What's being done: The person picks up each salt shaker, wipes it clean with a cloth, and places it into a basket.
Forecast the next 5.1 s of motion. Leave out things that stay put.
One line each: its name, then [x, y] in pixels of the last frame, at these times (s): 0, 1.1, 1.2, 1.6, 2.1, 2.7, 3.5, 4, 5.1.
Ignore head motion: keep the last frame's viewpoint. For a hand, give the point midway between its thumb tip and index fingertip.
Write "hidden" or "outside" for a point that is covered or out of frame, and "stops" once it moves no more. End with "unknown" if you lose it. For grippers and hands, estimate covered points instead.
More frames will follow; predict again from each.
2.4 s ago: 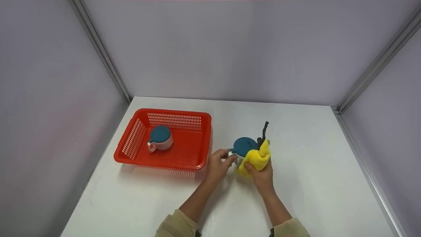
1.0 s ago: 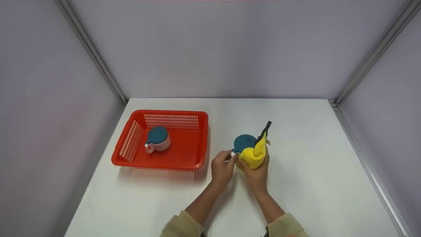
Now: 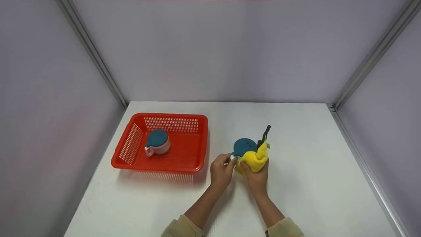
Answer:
right hand: [251, 156] [255, 155] [256, 154] [258, 152] [257, 151] [252, 154] [254, 157] [260, 153] [258, 151]

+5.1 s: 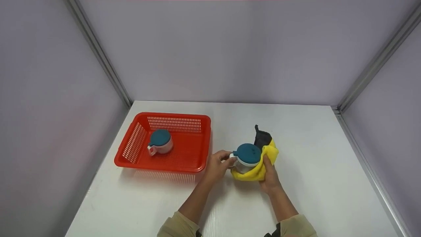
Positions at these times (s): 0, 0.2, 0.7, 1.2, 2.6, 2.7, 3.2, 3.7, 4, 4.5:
yellow cloth with dark trim: [264, 160] [265, 160] [267, 158] [267, 157] [268, 158] [268, 158] [268, 155] [257, 153] [255, 152] [260, 149]
right hand: [261, 153] [262, 151] [264, 151] [264, 151] [265, 152] [265, 151] [266, 152] [254, 151] [253, 149] [260, 145]

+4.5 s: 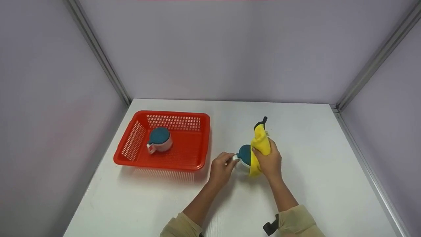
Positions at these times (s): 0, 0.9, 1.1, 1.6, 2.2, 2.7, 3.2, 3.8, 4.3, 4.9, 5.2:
yellow cloth with dark trim: [259, 147] [258, 148] [255, 148] [248, 149] [250, 148] [254, 145] [257, 145] [261, 148] [262, 154] stops
right hand: [259, 143] [256, 144] [253, 145] [245, 149] [247, 145] [252, 141] [256, 141] [259, 143] [258, 145] stops

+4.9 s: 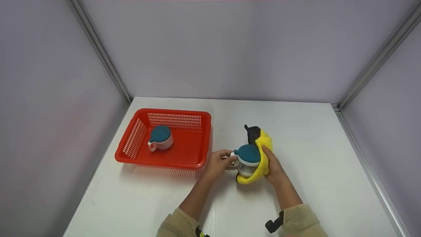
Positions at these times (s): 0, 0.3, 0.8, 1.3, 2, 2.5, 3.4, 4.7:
white salt shaker with teal lid: [248, 159] [248, 160] [250, 159] [250, 158] [250, 156] [249, 156] [250, 152] [247, 150]

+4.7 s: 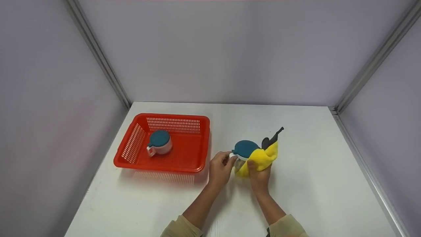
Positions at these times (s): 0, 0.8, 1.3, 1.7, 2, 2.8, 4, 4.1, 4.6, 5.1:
white salt shaker with teal lid: [245, 154] [242, 152] [241, 151] [241, 151] [242, 152] [243, 146] stops
yellow cloth with dark trim: [262, 157] [263, 155] [260, 151] [259, 153] [258, 154] [245, 159] [241, 166] [240, 166] [243, 162] [251, 163]
left hand: [235, 154] [230, 152] [229, 151] [229, 151] [231, 151] [230, 150] stops
right hand: [255, 155] [264, 149] [257, 151] [253, 154] [252, 156] [238, 165] [231, 170] [232, 170] [240, 163] [252, 157]

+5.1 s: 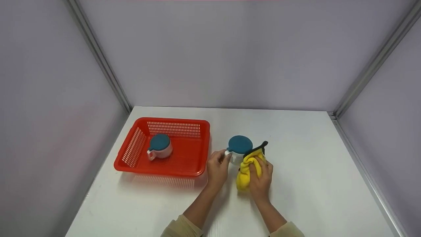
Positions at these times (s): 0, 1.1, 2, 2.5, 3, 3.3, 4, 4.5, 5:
white salt shaker with teal lid: [240, 149] [244, 154] [247, 156] [250, 162] [252, 166] [253, 167] [254, 170] [249, 161] [247, 158]
yellow cloth with dark trim: [251, 167] [258, 160] [260, 165] [264, 165] [263, 167] [264, 167] [266, 170] [262, 160] [264, 152]
left hand: [228, 152] [232, 155] [235, 156] [237, 159] [238, 161] [239, 162] [241, 163] [235, 157] [233, 156]
right hand: [252, 161] [264, 149] [262, 146] [260, 145] [254, 148] [253, 149] [253, 151] [266, 141] [267, 145]

